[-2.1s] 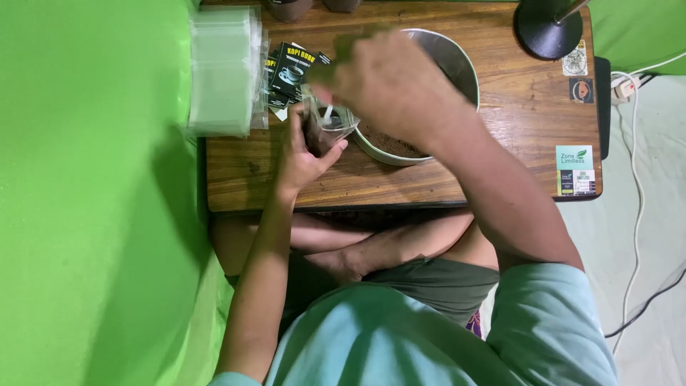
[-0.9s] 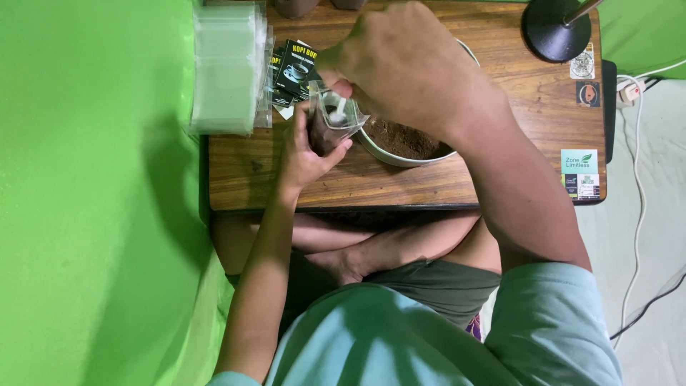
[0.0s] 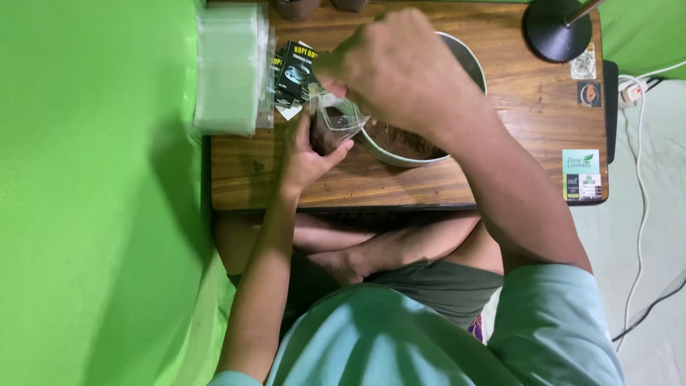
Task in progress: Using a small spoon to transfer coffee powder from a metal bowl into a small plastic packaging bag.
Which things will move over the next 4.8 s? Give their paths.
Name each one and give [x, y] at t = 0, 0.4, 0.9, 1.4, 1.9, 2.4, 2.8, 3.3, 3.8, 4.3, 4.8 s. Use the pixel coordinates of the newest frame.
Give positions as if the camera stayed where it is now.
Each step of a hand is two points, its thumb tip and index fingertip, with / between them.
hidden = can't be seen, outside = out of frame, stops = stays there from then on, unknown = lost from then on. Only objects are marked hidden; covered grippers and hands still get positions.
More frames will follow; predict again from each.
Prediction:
small white plastic spoon: [334, 121] [336, 121] [334, 115] [337, 114] [332, 113] [326, 113] [322, 112] [326, 122] [330, 121] [333, 121] [337, 120]
right hand: [347, 63]/[352, 79] [336, 96]/[348, 106] [339, 86]/[346, 98] [356, 83]/[359, 91] [335, 83]/[340, 92] [337, 91]/[340, 106] [328, 87]/[345, 100] [328, 92]/[342, 101] [329, 88]/[341, 103] [347, 95]/[343, 100] [346, 91]/[342, 100]

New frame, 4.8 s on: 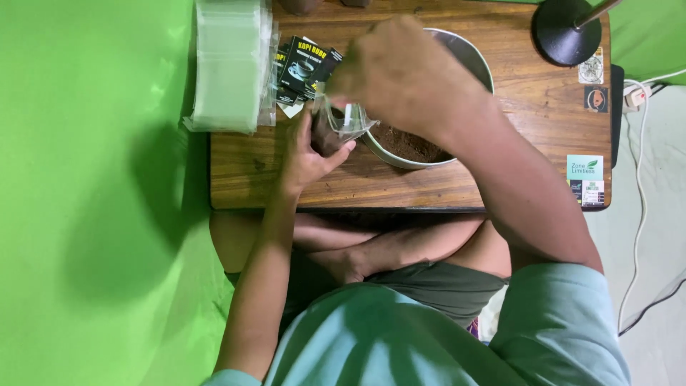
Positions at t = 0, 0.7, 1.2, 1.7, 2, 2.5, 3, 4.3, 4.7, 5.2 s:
small white plastic spoon: [347, 114] [400, 105] [430, 99] [405, 117] [407, 120] [458, 82] [424, 86] [451, 76] [431, 77] [398, 122]
clear plastic pouch of coffee with black label: [338, 125] [336, 124] [333, 116] [353, 110] [355, 112] stops
left hand: [355, 144]/[337, 102] [356, 142]/[327, 93] [349, 138]/[309, 98] [357, 137]/[337, 94] stops
right hand: [358, 82]/[354, 92] [346, 85]/[328, 98] [466, 94]/[452, 82] [432, 114]/[423, 112] [434, 115]/[424, 114] [487, 87]/[484, 79] [460, 87]/[446, 82] [481, 81]/[480, 71] [463, 81]/[462, 75] [425, 118]/[415, 119]

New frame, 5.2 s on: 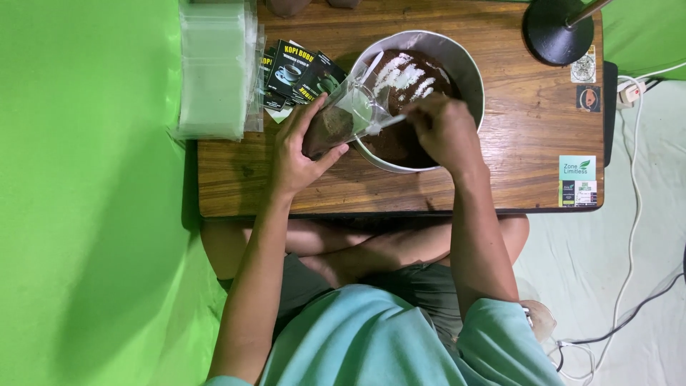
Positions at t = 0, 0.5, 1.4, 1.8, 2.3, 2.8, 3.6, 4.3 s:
small white plastic spoon: [388, 122] [435, 86] [414, 91] [392, 123] [439, 82] [401, 91] [419, 103] [419, 83]
right hand: [415, 118]/[405, 119] [465, 87]/[460, 78] [445, 91]/[436, 85] [422, 118]/[409, 116] [468, 82]/[470, 73] [439, 90]/[429, 86] [452, 104]/[439, 97] [452, 84]/[447, 76]

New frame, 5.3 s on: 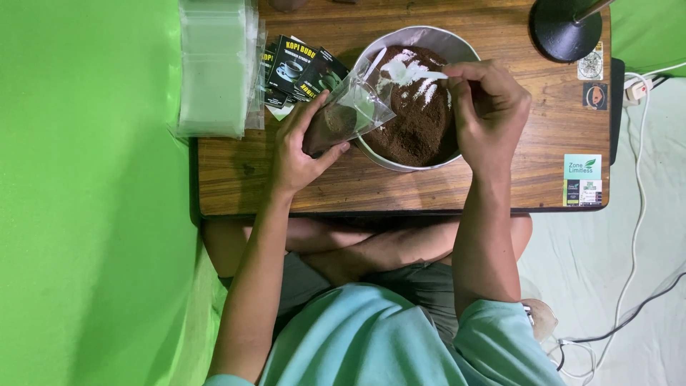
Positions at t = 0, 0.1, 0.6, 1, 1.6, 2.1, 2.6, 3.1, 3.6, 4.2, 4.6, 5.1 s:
small white plastic spoon: [421, 74] [399, 89] [380, 125] [443, 84] [413, 87] [421, 79] [399, 102] [438, 85] [421, 80] [425, 70] [381, 126] [442, 74]
right hand: [451, 77]/[447, 71] [443, 95]/[427, 85] [411, 123]/[399, 118] [473, 86]/[467, 76] [450, 95]/[442, 82] [455, 82]/[448, 77] [430, 97]/[416, 99] [468, 81]/[461, 73] [454, 84]/[448, 75] [468, 73]/[454, 70] [410, 123]/[396, 119] [474, 77]/[471, 65]

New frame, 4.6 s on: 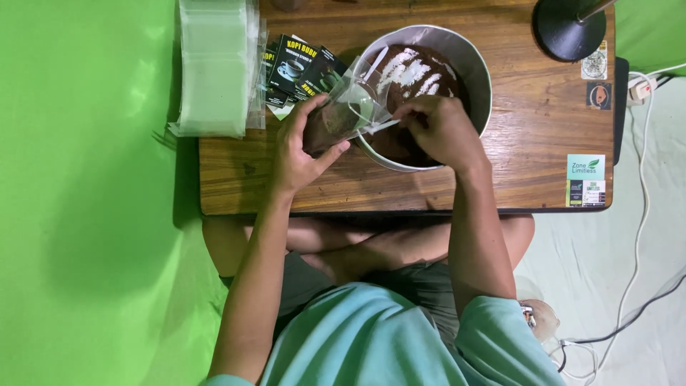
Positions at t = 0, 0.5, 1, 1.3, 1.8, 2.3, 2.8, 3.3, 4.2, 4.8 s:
small white plastic spoon: [383, 125] [445, 73] [406, 94] [397, 93] [396, 107] [397, 107] [397, 110] [398, 110] [392, 111] [386, 113]
clear plastic pouch of coffee with black label: [342, 114] [343, 115] [343, 118] [339, 117] [321, 111] [318, 114] [316, 106] [299, 109] [297, 118] [313, 108]
left hand: [351, 143]/[328, 98] [349, 145]/[326, 97] [351, 147]/[326, 98] [350, 145]/[323, 99] [339, 138]/[311, 98] [337, 137]/[310, 101] [334, 139]/[308, 97] [338, 142]/[310, 95] [334, 148]/[306, 99] [338, 147]/[312, 89]
right hand: [412, 123]/[399, 119] [477, 77]/[473, 65] [446, 95]/[434, 88] [442, 97]/[426, 90] [423, 110]/[412, 107] [429, 107]/[417, 98] [427, 111]/[416, 103] [426, 111]/[418, 103] [412, 118]/[406, 114] [412, 119]/[407, 115]

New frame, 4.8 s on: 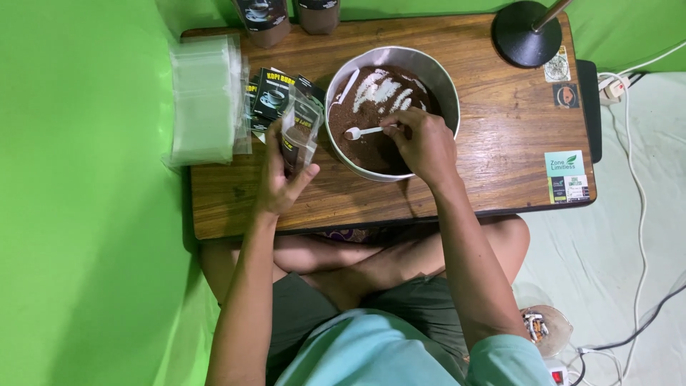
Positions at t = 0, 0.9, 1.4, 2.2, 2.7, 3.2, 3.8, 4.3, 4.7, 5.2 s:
small white plastic spoon: [368, 131] [358, 114] [354, 119] [366, 138] [384, 110] [376, 103] [351, 115] [351, 115] [372, 123] [371, 124]
clear plastic pouch of coffee with black label: [299, 132] [312, 139] stops
left hand: [326, 164]/[298, 116] [333, 169]/[306, 126] [334, 170]/[306, 125] [332, 168]/[306, 126] [334, 165]/[310, 126] stops
right hand: [392, 133]/[386, 130] [394, 111]/[384, 111] [392, 119]/[380, 120] [390, 135]/[379, 133] [411, 108]/[401, 103] [403, 98]/[398, 94] [387, 110]/[372, 108] [392, 113]/[374, 113] [398, 121]/[388, 118] [395, 123]/[384, 117]

